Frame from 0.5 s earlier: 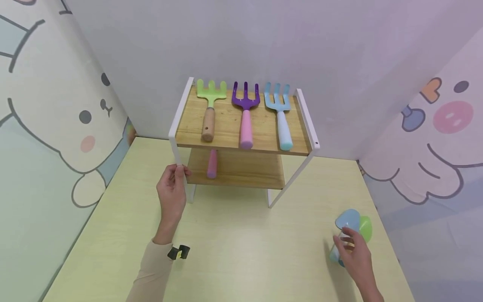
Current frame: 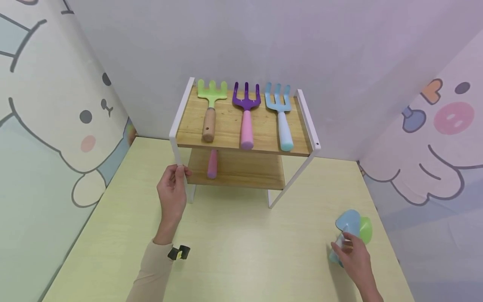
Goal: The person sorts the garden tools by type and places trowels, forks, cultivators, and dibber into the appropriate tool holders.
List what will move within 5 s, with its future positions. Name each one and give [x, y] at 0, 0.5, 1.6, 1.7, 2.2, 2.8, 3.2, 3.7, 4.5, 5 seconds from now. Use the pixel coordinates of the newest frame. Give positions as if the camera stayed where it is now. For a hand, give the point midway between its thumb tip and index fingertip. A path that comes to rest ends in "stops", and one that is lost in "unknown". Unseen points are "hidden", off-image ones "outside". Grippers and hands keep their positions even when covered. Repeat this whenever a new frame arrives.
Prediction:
light blue trowel: [343, 235] [340, 230] [337, 228] [336, 229] [331, 230] [327, 229] [324, 226] [317, 225] [306, 224] [298, 223]
right hand: [343, 243] [340, 243] [340, 240] [339, 241] [335, 246] [329, 245] [326, 245] [321, 247] [312, 247] [304, 245]

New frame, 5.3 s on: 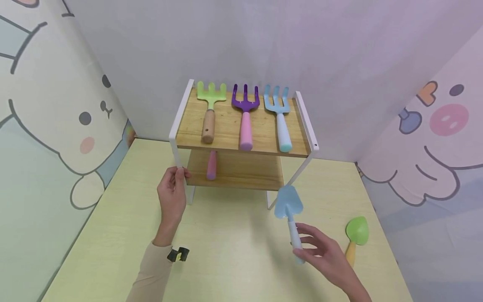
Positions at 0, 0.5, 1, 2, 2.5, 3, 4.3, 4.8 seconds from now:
light blue trowel: [291, 221] [280, 214] [273, 203] [262, 181] [257, 172] [250, 169] [240, 165] [237, 163]
right hand: [298, 242] [286, 236] [277, 225] [263, 200] [258, 189] [250, 180] [239, 164] [234, 162]

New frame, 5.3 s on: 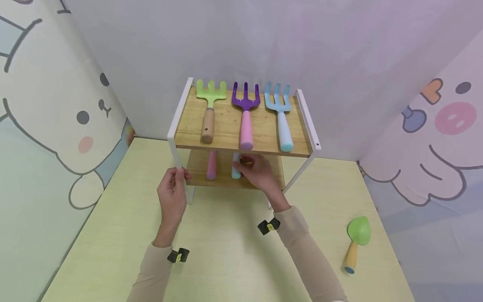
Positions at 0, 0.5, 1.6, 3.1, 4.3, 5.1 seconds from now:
right hand: [235, 160] [241, 163] [255, 179] [281, 204] [307, 217] [324, 225]

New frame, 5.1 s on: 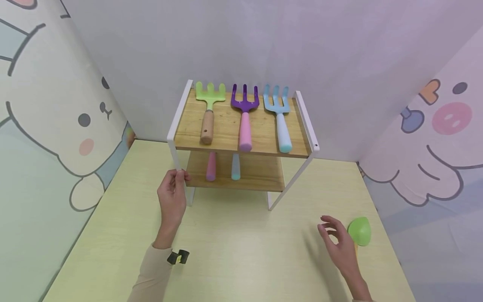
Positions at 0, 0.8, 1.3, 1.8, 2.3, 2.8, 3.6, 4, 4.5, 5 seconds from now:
green trowel with yellow handle: [357, 243] [357, 243] [357, 243] [355, 244] [355, 245] [352, 246] [343, 238] [341, 235] [332, 231] [324, 228]
right hand: [324, 225] [344, 239] [357, 250] [362, 256] [362, 254] [358, 256] [348, 251] [345, 250] [337, 248] [329, 246]

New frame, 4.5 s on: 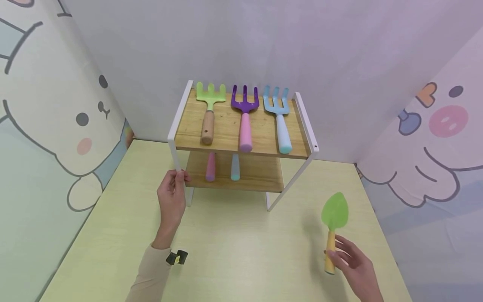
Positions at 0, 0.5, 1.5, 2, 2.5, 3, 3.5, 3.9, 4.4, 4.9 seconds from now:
green trowel with yellow handle: [332, 232] [325, 229] [304, 224] [288, 218] [277, 209] [271, 200] [268, 190] [266, 182] [264, 175] [262, 170]
right hand: [335, 249] [327, 247] [306, 241] [291, 236] [280, 227] [273, 217] [269, 206] [265, 197] [262, 185] [262, 177]

